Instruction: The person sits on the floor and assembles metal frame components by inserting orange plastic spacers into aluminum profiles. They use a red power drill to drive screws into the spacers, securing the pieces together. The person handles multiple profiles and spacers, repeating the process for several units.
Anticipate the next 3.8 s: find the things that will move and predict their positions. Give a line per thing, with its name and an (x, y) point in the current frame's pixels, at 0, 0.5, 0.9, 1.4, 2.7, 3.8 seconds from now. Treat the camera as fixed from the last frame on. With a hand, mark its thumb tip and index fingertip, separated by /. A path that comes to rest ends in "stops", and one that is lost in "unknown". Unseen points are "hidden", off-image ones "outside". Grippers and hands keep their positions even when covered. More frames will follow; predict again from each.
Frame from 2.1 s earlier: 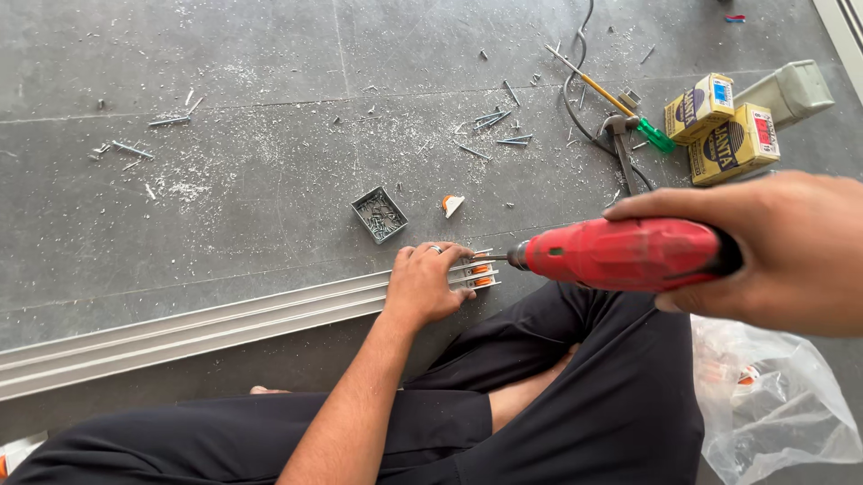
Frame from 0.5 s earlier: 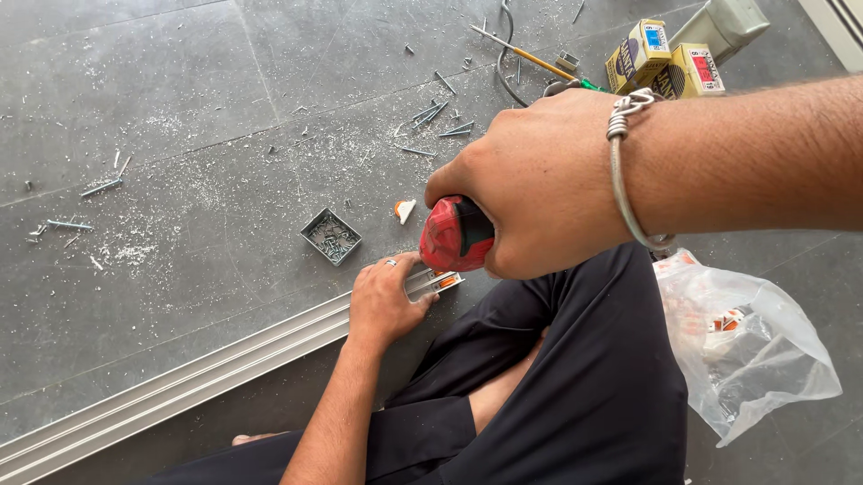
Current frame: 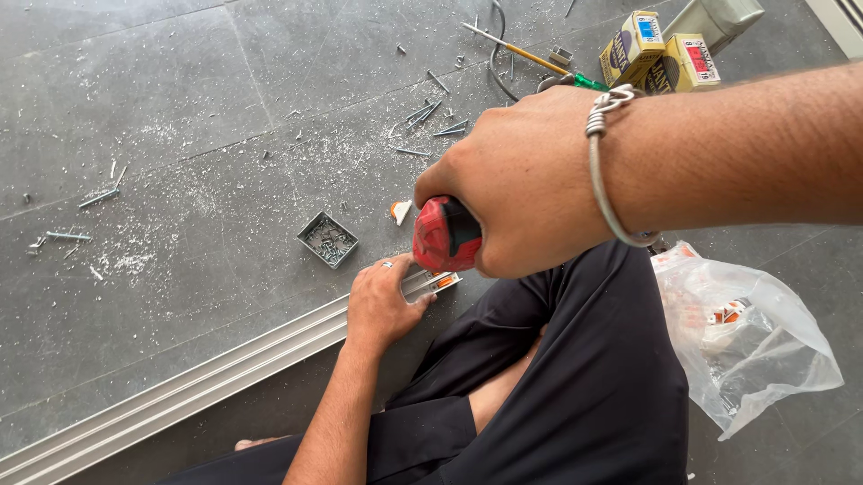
red power drill: (444, 234) (474, 227) (483, 232) (474, 239) (440, 155) (427, 168)
long aluminum profile: (236, 373) (225, 372) (223, 383) (228, 380) (247, 365) (202, 333)
left hand: (433, 299)/(416, 257) (440, 296)/(422, 255) (452, 296)/(435, 256) (453, 294)/(435, 255) (419, 307)/(400, 261) outside/(37, 443)
right hand: (493, 252)/(440, 218) (549, 254)/(477, 210) (583, 239)/(477, 211) (571, 222)/(477, 217) (467, 194)/(432, 153) (356, 290)/(321, 242)

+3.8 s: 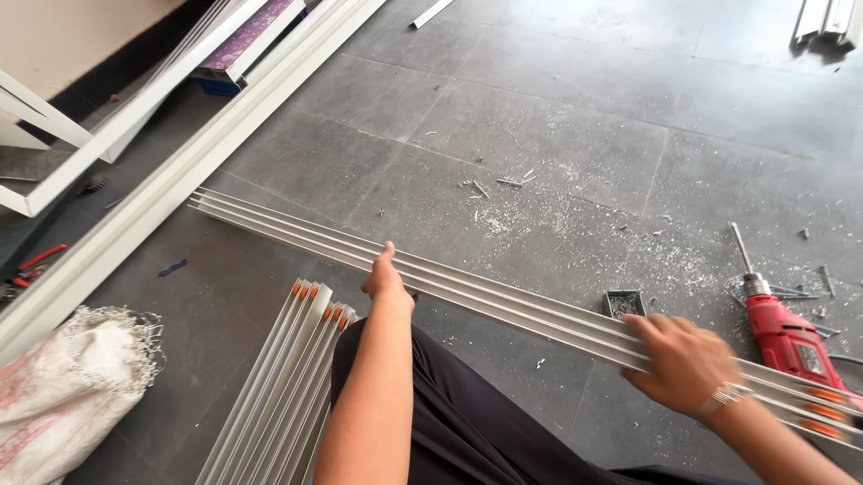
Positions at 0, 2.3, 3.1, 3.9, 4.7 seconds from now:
long aluminum profile: (499, 302) (602, 316) (440, 310) (468, 321) (476, 325)
orange and white plastic spacer: (715, 353) (715, 353) (715, 353) (747, 413) (698, 412)
left hand: (389, 243)/(375, 277) (506, 324)/(549, 291) (525, 370)/(550, 341) (517, 367)/(545, 335) (514, 363)/(543, 335)

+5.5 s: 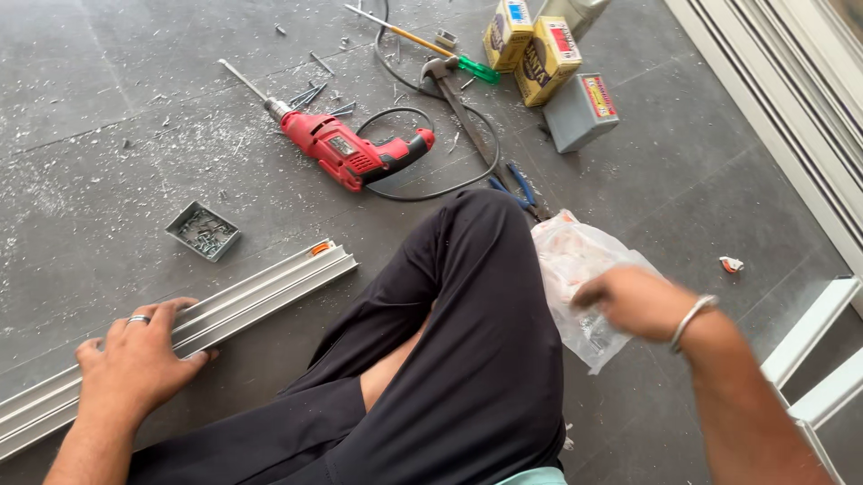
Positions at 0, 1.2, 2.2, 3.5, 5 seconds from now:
long aluminum profile: (182, 337) (170, 339) (75, 376) (72, 387) (65, 390)
orange and white plastic spacer: hidden hidden (399, 196) (327, 243) (325, 249)
orange and white plastic spacer: hidden hidden (423, 175) (346, 222) (326, 260)
clear plastic bag of spacers: (583, 280) (610, 278) stops
left hand: (209, 360)/(183, 303) (205, 357)/(173, 307) (194, 343)/(163, 298) (183, 360)/(156, 310) (182, 363)/(154, 311)
right hand: (609, 299)/(579, 291) (574, 272)/(568, 246) (443, 207)/(421, 185) (347, 235)/(342, 221) (367, 249)/(350, 228)

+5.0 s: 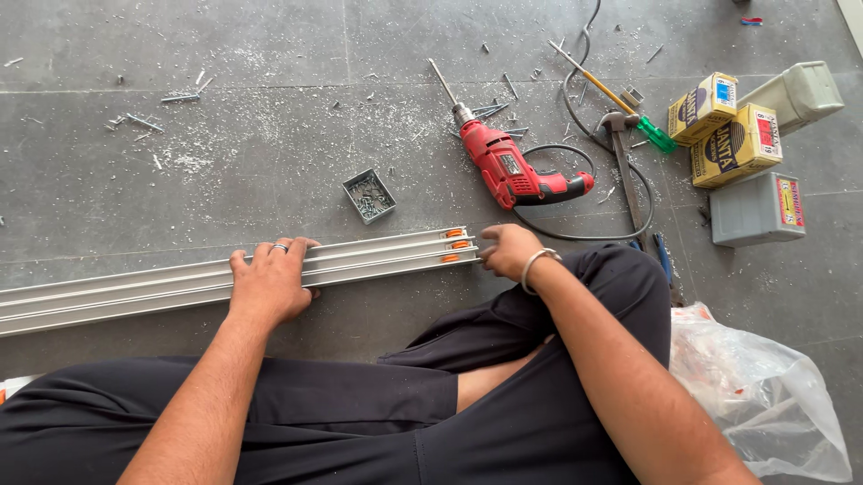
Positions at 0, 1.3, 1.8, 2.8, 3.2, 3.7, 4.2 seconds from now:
left hand: (312, 295)/(309, 244) (314, 295)/(305, 245) (314, 296)/(304, 246) (314, 293)/(303, 244) (314, 294)/(303, 245) (340, 284)/(318, 234) (383, 192)/(377, 172)
right hand: (490, 262)/(480, 237) (484, 264)/(483, 265) (487, 263)/(484, 262) (496, 257)/(494, 258) (498, 232)/(493, 231) (496, 205)/(503, 176) (504, 202)/(496, 141)

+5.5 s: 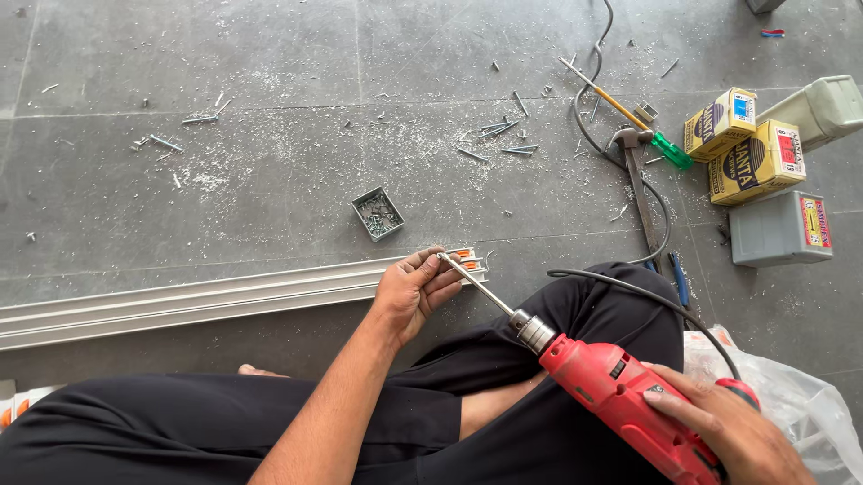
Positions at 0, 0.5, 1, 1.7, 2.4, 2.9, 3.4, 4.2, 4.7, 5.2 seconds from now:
red power drill: (623, 397) (666, 393) (649, 282) (561, 269) (554, 264) (550, 260) (491, 251) (574, 286) (570, 278) (563, 275)
long aluminum profile: (243, 296) (243, 296) (240, 297) (248, 298) (271, 297) (270, 298) (274, 300) (254, 301) stops
small metal screw: (442, 256) (439, 287) (435, 278) hidden hidden hidden hidden hidden hidden hidden
left hand: (432, 253)/(447, 250) (433, 280)/(445, 284) (438, 292)/(443, 264) (443, 299)/(455, 280) (457, 303)/(468, 283) (458, 302)/(469, 282) (451, 301)/(457, 279) (459, 293)/(482, 283) stops
right hand: (669, 453)/(656, 388) (735, 452)/(691, 355) (681, 336)/(648, 244) (585, 310)/(559, 230) (572, 305)/(559, 234) (564, 298)/(555, 230) (534, 285)/(506, 240) (635, 322)/(539, 260) (637, 306)/(547, 265) (640, 280)/(522, 269)

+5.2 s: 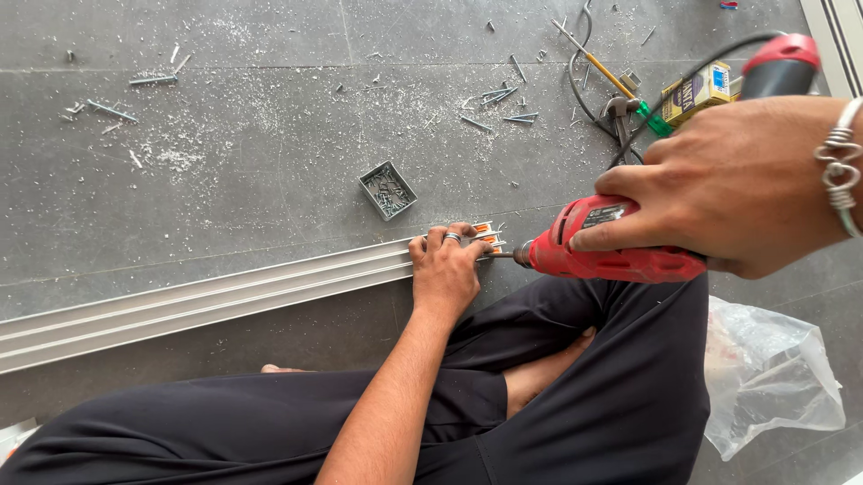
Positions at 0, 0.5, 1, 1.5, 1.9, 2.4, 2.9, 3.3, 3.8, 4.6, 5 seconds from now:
red power drill: (610, 244) (608, 240) (610, 233) (664, 254) (606, 240) (604, 239) (607, 256) (602, 277) (603, 284) (664, 274) (642, 226)
long aluminum profile: (249, 290) (248, 289) (248, 288) (224, 290) (224, 290) (224, 290) (224, 290) (224, 290) (224, 290) (249, 288) (250, 290)
small metal screw: hidden hidden hidden hidden hidden hidden (394, 183) (405, 181) (409, 180) (468, 247) hidden
left hand: (463, 261)/(486, 251) (464, 260)/(487, 250) (463, 261)/(487, 248) (414, 231)/(419, 210) (382, 196)/(381, 180) (377, 184)/(365, 182) (392, 188)/(393, 174) (398, 181)/(407, 178) (404, 180)/(412, 178) (464, 280)/(468, 247) (473, 275)/(476, 236)
right hand: (701, 247)/(573, 241) (695, 238)/(576, 240) (704, 231)/(576, 236) (718, 287)/(643, 251) (616, 279)/(614, 237) (613, 277)/(612, 234) (619, 295)/(618, 257) (617, 322)/(614, 282) (621, 323)/(618, 287) (715, 318)/(668, 244) (680, 277)/(631, 186)

